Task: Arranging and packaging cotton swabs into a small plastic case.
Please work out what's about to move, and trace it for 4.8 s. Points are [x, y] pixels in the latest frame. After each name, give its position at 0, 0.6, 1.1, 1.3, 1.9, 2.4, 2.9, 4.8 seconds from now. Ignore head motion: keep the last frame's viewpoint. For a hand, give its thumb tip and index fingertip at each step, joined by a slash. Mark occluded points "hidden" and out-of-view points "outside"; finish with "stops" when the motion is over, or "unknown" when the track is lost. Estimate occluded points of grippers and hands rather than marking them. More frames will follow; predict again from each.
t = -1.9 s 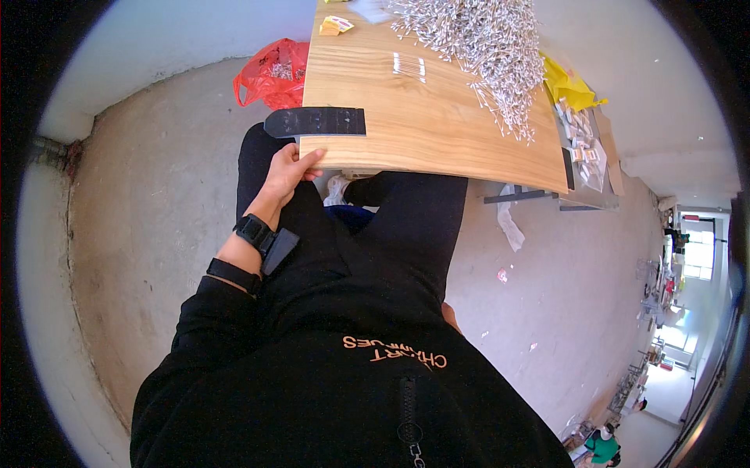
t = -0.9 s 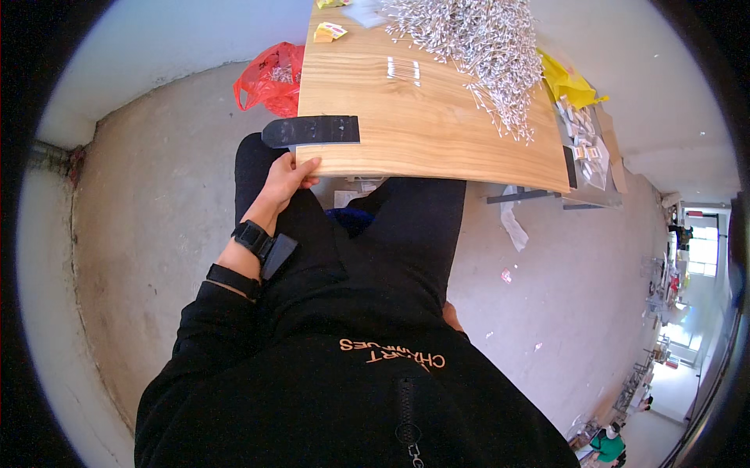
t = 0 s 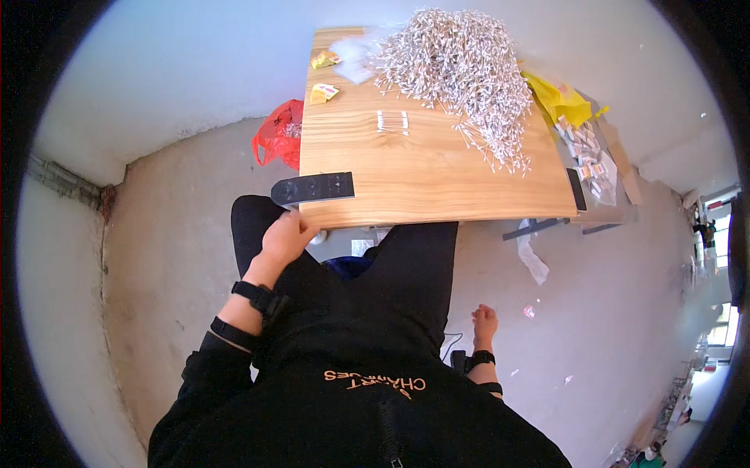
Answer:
small clear plastic bag: hidden hidden hidden hidden [362, 80] [365, 112] [329, 165] [306, 215]
left hand: [319, 232]/[303, 228] [372, 239]/[351, 185] [329, 194]/[325, 181] [314, 189]/[312, 178] [317, 189]/[319, 181] [331, 172]/[323, 165] [336, 183]/[331, 181] [316, 228]/[306, 193]
right hand: [479, 308]/[477, 306] [458, 212]/[458, 208] [361, 91]/[366, 76] [377, 79]/[379, 68] [372, 80]/[386, 77] [386, 109]/[386, 115] [350, 168]/[346, 173] [309, 206]/[313, 212]

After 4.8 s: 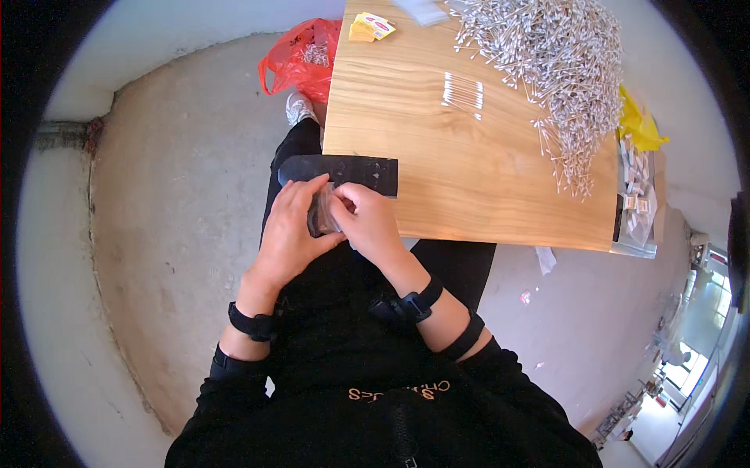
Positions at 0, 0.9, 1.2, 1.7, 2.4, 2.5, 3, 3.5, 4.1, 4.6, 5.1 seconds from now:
small clear plastic bag: [325, 212] [274, 180] [300, 176] stops
neat row of cotton swabs: [463, 94] [463, 94] [463, 94] [463, 94] [444, 155] [439, 163] [419, 175] [385, 177] [357, 174] stops
left hand: [337, 233]/[327, 184] [286, 199]/[277, 155] [305, 202]/[308, 153] [401, 193]/[384, 128] [450, 202]/[442, 138] [444, 214]/[435, 146] [426, 224]/[413, 157] [399, 215]/[376, 154] [361, 195]/[342, 154] [338, 172]/[327, 169] [344, 177]/[333, 168]
right hand: [329, 198]/[333, 202] [379, 178]/[372, 176] [377, 176]/[369, 174] [486, 144]/[481, 138] [504, 150]/[488, 148] [502, 148]/[486, 143] [447, 154]/[438, 135] [432, 150]/[416, 135] [384, 143]/[389, 118] stops

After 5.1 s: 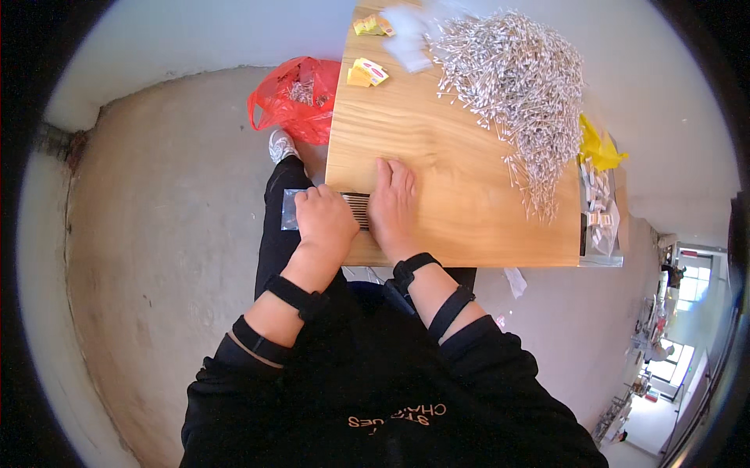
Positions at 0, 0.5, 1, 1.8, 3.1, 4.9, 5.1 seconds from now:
small clear plastic bag: [295, 209] [295, 209] [309, 207] [325, 208] [324, 209] [321, 209] [319, 203]
neat row of cotton swabs: [354, 212] [355, 212] [341, 209] [330, 210] [327, 209] [323, 212] [327, 204]
yellow and white label card: hidden hidden hidden hidden [385, 175] [326, 213] [331, 206]
left hand: [341, 212]/[330, 203] [335, 208]/[327, 204] [310, 196]/[296, 181] [311, 189]/[315, 202] [293, 189]/[302, 195] [308, 191]/[310, 202] [304, 186]/[304, 191]
right hand: [381, 183]/[381, 160] [378, 182]/[380, 160] [366, 178]/[369, 154] [368, 183]/[368, 169] [399, 183]/[399, 176] [357, 190]/[364, 176] [355, 190]/[364, 172]

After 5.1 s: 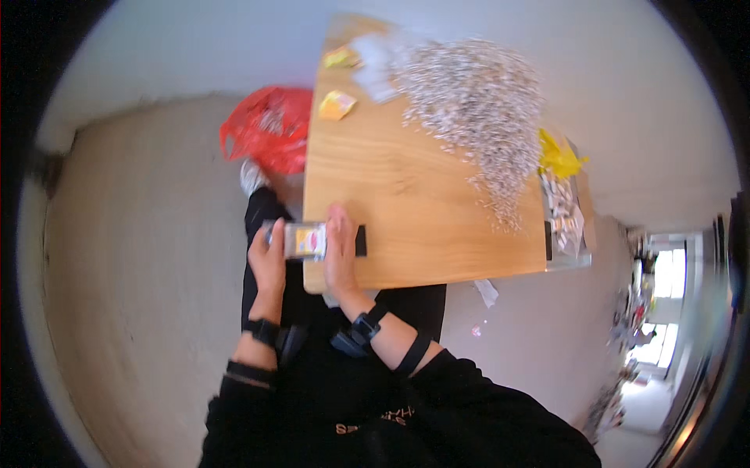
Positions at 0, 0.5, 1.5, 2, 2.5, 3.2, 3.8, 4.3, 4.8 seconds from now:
large heap of cotton swabs: [478, 103] [478, 103] [483, 119] [476, 125] [485, 121] [461, 117] [481, 126] [503, 130] [498, 137]
left hand: [280, 224]/[280, 227] [395, 255]/[392, 208] [404, 246]/[402, 199] [430, 233]/[435, 176] [435, 221]/[437, 172] [440, 217]/[439, 173] [437, 218]/[439, 174] [436, 215]/[431, 173] [414, 235]/[412, 199]
right hand: [328, 225]/[334, 208] [407, 182]/[431, 174] [442, 170]/[451, 163] [483, 163]/[505, 157] [463, 175]/[470, 162] [496, 139]/[518, 148] [477, 161]/[491, 146] [453, 165]/[456, 145] [437, 182]/[434, 169]

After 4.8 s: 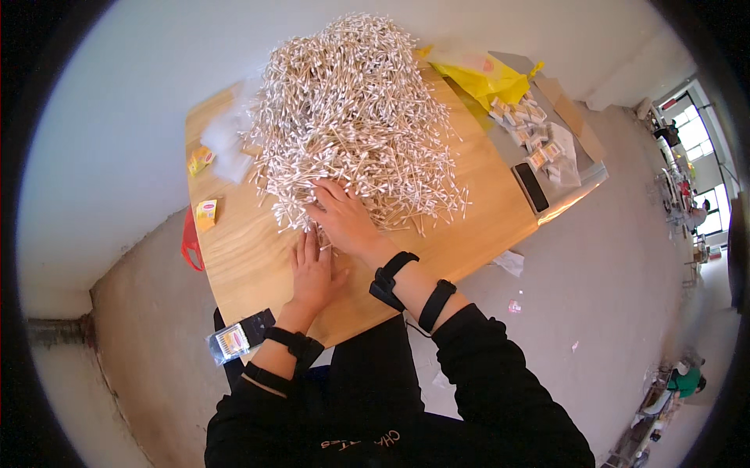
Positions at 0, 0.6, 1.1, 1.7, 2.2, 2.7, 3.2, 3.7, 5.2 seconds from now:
large heap of cotton swabs: [352, 126] [350, 142] [343, 138] [336, 132] [332, 138] [340, 140] [335, 145] [331, 144] [330, 140]
left hand: [345, 274]/[326, 239] [318, 274]/[301, 252] [329, 258]/[288, 217] [333, 225]/[301, 182] [300, 202]/[290, 190] [287, 191]/[289, 186] [291, 237]/[261, 218] [304, 257]/[258, 219] [334, 280]/[307, 251]
right hand: [320, 219]/[311, 208] [318, 263]/[310, 247] [333, 252]/[331, 243] [331, 189]/[339, 153] [362, 131]/[359, 131] [378, 150]/[386, 143] [355, 180]/[369, 158] [327, 215]/[337, 172] [335, 215]/[334, 195]

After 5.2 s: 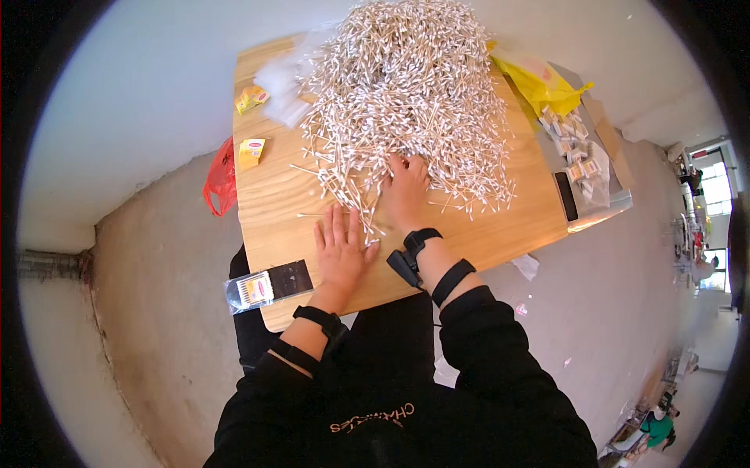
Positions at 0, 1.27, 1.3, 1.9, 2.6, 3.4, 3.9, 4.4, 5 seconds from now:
small loose bunch of cotton swabs: [355, 208] [358, 230] [358, 230] [359, 233] [361, 239] [354, 237] [358, 242] stops
left hand: [374, 243]/[353, 209] [367, 284]/[348, 238] [364, 286]/[346, 240] [375, 270]/[362, 235] [372, 254]/[351, 215] [349, 244]/[340, 203] [352, 255]/[361, 232] [365, 265]/[353, 231] [371, 266]/[353, 230]
right hand: [387, 178]/[391, 159] [368, 242]/[384, 210] [370, 244]/[384, 213] [370, 222]/[377, 200] [375, 246]/[371, 217] [371, 247]/[364, 234] [370, 247]/[364, 223] [369, 251]/[367, 227] [369, 220]/[369, 212]

